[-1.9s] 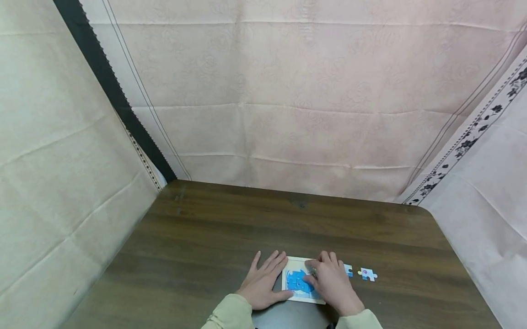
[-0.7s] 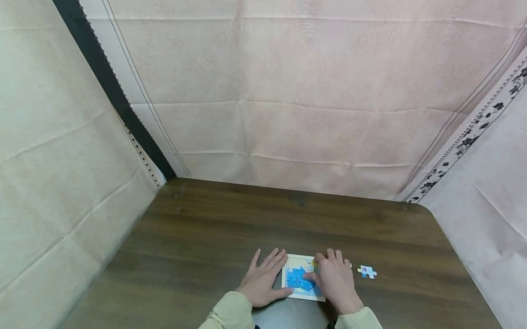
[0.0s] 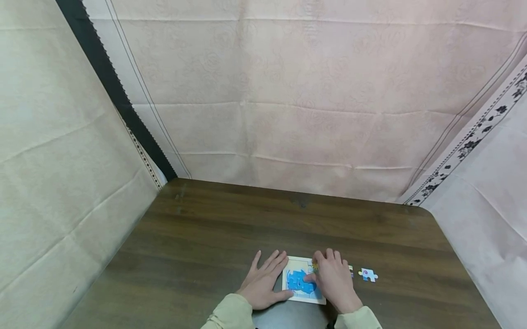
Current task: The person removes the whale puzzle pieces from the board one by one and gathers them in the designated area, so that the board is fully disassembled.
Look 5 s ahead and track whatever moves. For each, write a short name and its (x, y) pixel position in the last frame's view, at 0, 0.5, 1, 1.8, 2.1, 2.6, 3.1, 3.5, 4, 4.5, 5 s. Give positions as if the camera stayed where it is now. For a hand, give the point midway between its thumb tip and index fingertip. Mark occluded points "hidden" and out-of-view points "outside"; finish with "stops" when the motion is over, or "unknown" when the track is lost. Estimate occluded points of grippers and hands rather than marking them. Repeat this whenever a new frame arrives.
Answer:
puzzle piece with yellow sun: (314, 268) (313, 268) (313, 268) (313, 267) (314, 267) (314, 268) (313, 268) (312, 270) (329, 272) (385, 265) (389, 272)
right hand: (307, 272) (307, 271) (306, 272) (308, 267) (309, 270) (309, 271) (309, 272) (309, 274) (323, 274) (382, 264) (388, 269)

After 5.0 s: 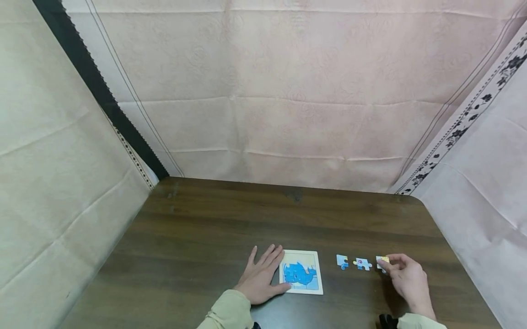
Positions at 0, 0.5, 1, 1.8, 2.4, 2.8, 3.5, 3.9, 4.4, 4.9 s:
right hand: (382, 259) (379, 260) (378, 260) (378, 261) (378, 263) (377, 264) (362, 254) (303, 264) (286, 273) (285, 271)

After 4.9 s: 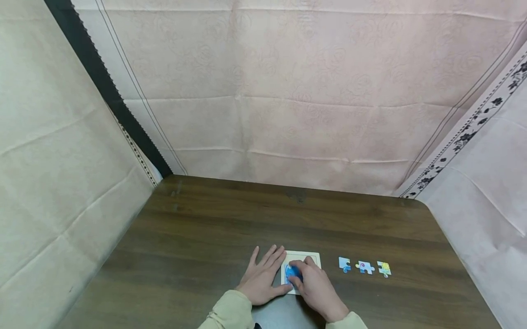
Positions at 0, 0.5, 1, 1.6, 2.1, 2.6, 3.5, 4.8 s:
blue whale puzzle edge piece: (290, 271) (291, 271) (291, 270) (291, 271) (292, 271) (292, 271) (293, 270) (306, 276)
right hand: (287, 272) (287, 272) (287, 272) (290, 271) (293, 271) (293, 272) (294, 271) (308, 272)

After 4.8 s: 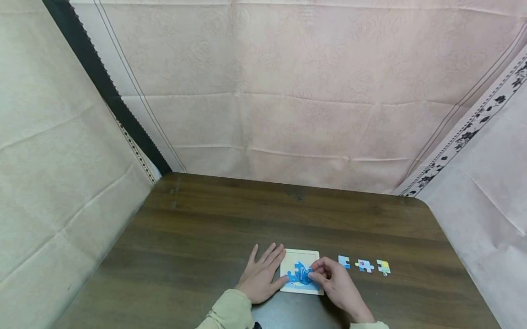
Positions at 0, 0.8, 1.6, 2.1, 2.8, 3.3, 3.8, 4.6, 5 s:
blue whale puzzle edge piece: (306, 275) (345, 277) (348, 284) stops
right hand: (307, 271) (346, 277) (351, 285) (349, 285) (349, 285) (350, 285) (351, 279) (325, 273) (316, 274)

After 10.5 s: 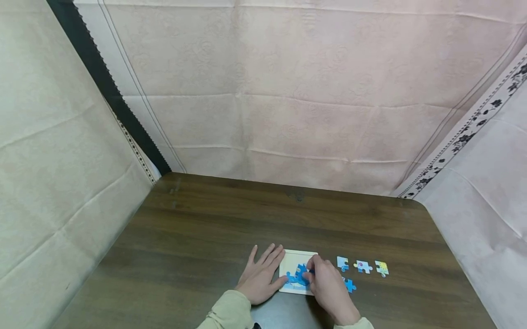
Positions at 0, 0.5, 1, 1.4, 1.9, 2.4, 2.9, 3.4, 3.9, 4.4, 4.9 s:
blue whale puzzle piece with tabs: (303, 271) (305, 272) (327, 264) (361, 273) (367, 284) stops
right hand: (303, 274) (306, 273) (329, 264) (363, 265) (369, 279) (368, 281) (368, 282) (370, 283) (370, 284) (369, 284) (360, 273)

